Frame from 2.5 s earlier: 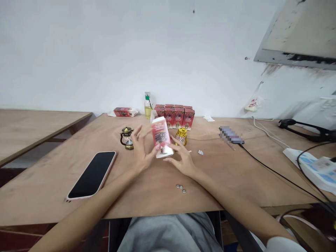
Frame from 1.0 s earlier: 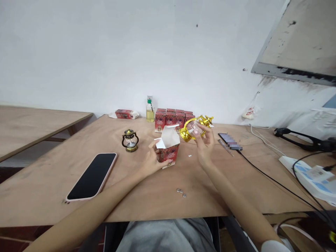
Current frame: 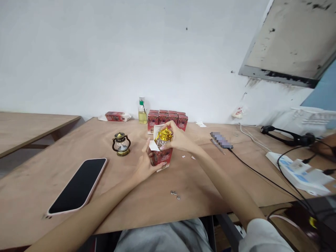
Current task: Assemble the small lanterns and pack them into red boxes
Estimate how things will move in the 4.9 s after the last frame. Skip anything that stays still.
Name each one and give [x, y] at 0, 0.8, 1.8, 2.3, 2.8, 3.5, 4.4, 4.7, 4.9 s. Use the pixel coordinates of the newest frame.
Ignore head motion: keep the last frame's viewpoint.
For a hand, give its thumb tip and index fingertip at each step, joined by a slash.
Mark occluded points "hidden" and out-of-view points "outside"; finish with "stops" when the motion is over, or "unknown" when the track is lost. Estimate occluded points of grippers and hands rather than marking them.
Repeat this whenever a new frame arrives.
red lantern box: [161, 155] [160, 154] [162, 153] [179, 133] [189, 123] stops
dark bronze lantern: [121, 144] [121, 144] [121, 144] [121, 144] [121, 144] [139, 142] [157, 161] [159, 164] [159, 166]
silver button battery: [178, 197] [178, 197] [178, 197] [178, 197] [178, 197] hidden hidden [186, 194] [174, 170]
left hand: [164, 163]/[150, 140] [164, 164]/[161, 143] [139, 157]/[138, 137] unknown
right hand: [162, 148]/[164, 131] [168, 138]/[169, 125] [164, 159]/[158, 143] unknown

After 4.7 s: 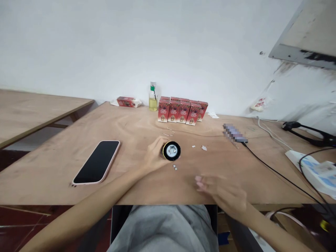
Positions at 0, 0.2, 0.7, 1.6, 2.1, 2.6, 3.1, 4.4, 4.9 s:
dark bronze lantern: [170, 150] [170, 152] [172, 158] [165, 140] [168, 130] [169, 147] [169, 149] [167, 146] [167, 146]
silver button battery: [198, 181] [187, 158] [174, 158] [175, 144] [176, 139] [179, 145] [173, 149] hidden hidden
left hand: [176, 157]/[171, 146] [175, 161]/[174, 147] [173, 168]/[177, 155] [166, 145]/[172, 139] [169, 134]/[172, 122] [169, 153]/[177, 140] [169, 156]/[177, 142] [166, 153]/[174, 140] [168, 153]/[174, 140]
right hand: [209, 193]/[197, 187] [193, 159]/[185, 162] [182, 159]/[173, 161] [183, 143]/[177, 146] [182, 144]/[179, 138] [180, 145]/[179, 145] [178, 150]/[172, 152] [174, 168]/[175, 168] [185, 199]/[178, 180]

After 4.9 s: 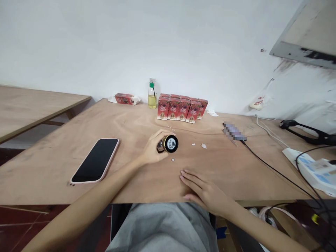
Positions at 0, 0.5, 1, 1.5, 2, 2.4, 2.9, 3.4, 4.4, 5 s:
dark bronze lantern: [167, 144] [171, 149] [172, 151] [172, 150] [168, 143] [163, 137] [163, 139] [169, 146] [171, 150] [171, 149]
silver button battery: [180, 170] [189, 176] [176, 151] [175, 150] hidden hidden hidden hidden hidden hidden
silver button battery: [173, 160] [173, 160] [173, 160] [173, 160] [173, 160] [173, 160] [180, 184] [190, 171] [174, 151] hidden
left hand: [169, 151]/[174, 138] [171, 156]/[177, 142] [174, 157]/[180, 144] [175, 157]/[180, 144] [169, 152]/[175, 138] [164, 144]/[166, 133] [165, 146]/[167, 134] [170, 153]/[175, 140] [172, 158]/[178, 144] [170, 156]/[177, 143]
right hand: [185, 196]/[178, 178] [196, 181]/[189, 181] [181, 151]/[178, 151] [181, 153]/[175, 151] [187, 154]/[181, 150] [177, 160]/[172, 154] [179, 205]/[178, 180] [192, 174]/[188, 173] [178, 152]/[176, 152] [173, 149]/[176, 138]

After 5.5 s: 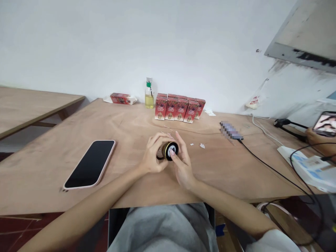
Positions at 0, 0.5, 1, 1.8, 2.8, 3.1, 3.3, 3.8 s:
dark bronze lantern: [168, 150] [170, 149] [169, 146] [170, 150] [173, 155] [174, 157] [174, 157] [174, 150]
white battery cover: [202, 146] [202, 145] [193, 139] [174, 148] [179, 155] [183, 159] [184, 159] [181, 149]
left hand: [168, 157]/[175, 143] [169, 155]/[176, 141] [168, 153]/[173, 139] [169, 158]/[175, 143] [173, 164]/[180, 137] [177, 169]/[184, 137] [177, 168]/[184, 143] [177, 158]/[180, 140]
right hand: [173, 151]/[177, 134] [200, 146]/[201, 140] [191, 139]/[195, 140] [176, 146]/[173, 146] [180, 157]/[175, 144] [185, 159]/[179, 149] [187, 159]/[179, 150] [195, 143]/[193, 142]

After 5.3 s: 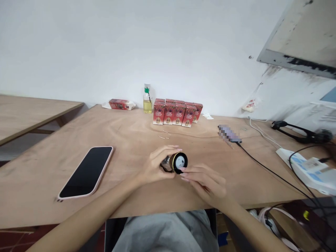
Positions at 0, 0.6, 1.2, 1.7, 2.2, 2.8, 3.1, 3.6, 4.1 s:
dark bronze lantern: [175, 163] [176, 166] [176, 167] [176, 168] [143, 135] [147, 131] [150, 134] [156, 140] [164, 142]
thin wire lantern handle: [165, 135] [165, 135] [165, 135] [165, 135] [165, 135] [169, 139] [174, 148] [180, 140] [181, 145]
left hand: [176, 170]/[182, 153] [179, 175]/[185, 156] [180, 176]/[186, 158] [179, 175]/[184, 158] [140, 128]/[134, 127] [136, 129]/[145, 132] [140, 131]/[144, 133] [156, 136]/[151, 135] [164, 142]/[158, 136]
right hand: [191, 178]/[182, 176] [193, 169]/[184, 172] [184, 173]/[185, 173] [182, 170]/[191, 171] [161, 139]/[169, 130] [168, 131]/[168, 140] [171, 150]/[173, 144] [181, 143]/[181, 139] [177, 149]/[178, 136]

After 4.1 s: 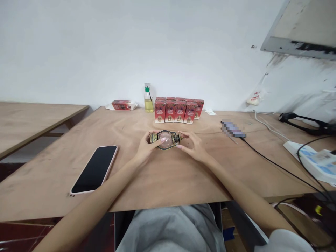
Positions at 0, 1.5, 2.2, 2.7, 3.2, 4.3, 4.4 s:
dark bronze lantern: [165, 139] [166, 140] [167, 141] [168, 141] [171, 138] [183, 127] [183, 127]
thin wire lantern handle: [183, 141] [183, 142] [185, 143] [185, 143] [189, 130] hidden hidden
left hand: [165, 139]/[159, 133] [165, 139]/[159, 133] [167, 142]/[161, 134] [168, 144]/[162, 136] [174, 145]/[168, 135] [137, 115]/[137, 110] unknown
right hand: [178, 146]/[179, 133] [177, 149]/[179, 134] [180, 148]/[180, 134] [178, 151]/[178, 135] [189, 133]/[188, 121] [182, 138]/[176, 133] [179, 144]/[174, 143]

